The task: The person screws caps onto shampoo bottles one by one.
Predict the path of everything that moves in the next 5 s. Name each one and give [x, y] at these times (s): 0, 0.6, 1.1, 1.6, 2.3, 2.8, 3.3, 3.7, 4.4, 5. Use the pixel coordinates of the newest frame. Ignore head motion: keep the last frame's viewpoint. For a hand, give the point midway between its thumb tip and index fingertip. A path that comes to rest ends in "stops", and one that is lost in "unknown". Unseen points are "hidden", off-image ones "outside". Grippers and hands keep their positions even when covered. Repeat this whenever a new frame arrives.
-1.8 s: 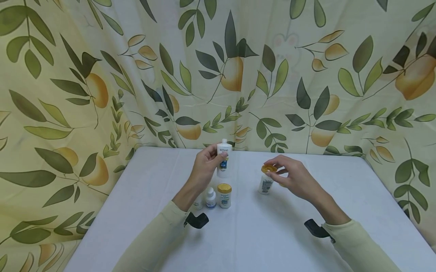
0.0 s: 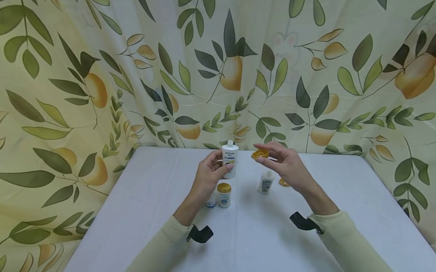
white shampoo bottle: [230, 161] [233, 165] [239, 167] [241, 168] [242, 167] [239, 167] [240, 168] stops
yellow oval bottle cap: [260, 155] [257, 151] [255, 148] [249, 145] [247, 149] [244, 150] [245, 152] stops
left hand: [239, 159] [242, 163] [247, 165] [250, 165] [251, 164] [248, 165] [249, 168] stops
right hand: [264, 154] [263, 152] [261, 148] [259, 147] [256, 149] [257, 149] [257, 153] [254, 151] [255, 151] [258, 152]

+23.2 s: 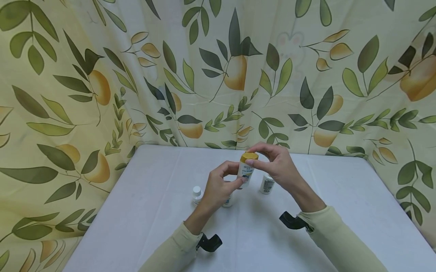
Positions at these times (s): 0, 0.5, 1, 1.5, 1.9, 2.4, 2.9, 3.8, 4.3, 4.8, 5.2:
white shampoo bottle: [245, 173] [246, 173] [245, 172] [244, 170] [245, 170] [248, 174] [249, 177] [249, 182] [248, 188] [245, 192] [244, 194]
yellow oval bottle cap: [249, 157] [250, 158] [248, 157] [247, 158] [248, 157] [250, 160] [251, 164] [251, 171] [250, 177] [247, 180] [246, 183]
left hand: [253, 172] [254, 172] [252, 171] [251, 170] [252, 170] [255, 169] [257, 168] [258, 175] [258, 181] [254, 185] [253, 187]
right hand: [255, 157] [255, 157] [255, 156] [255, 157] [257, 157] [257, 159] [259, 164] [258, 171] [256, 177] [253, 181] [252, 183]

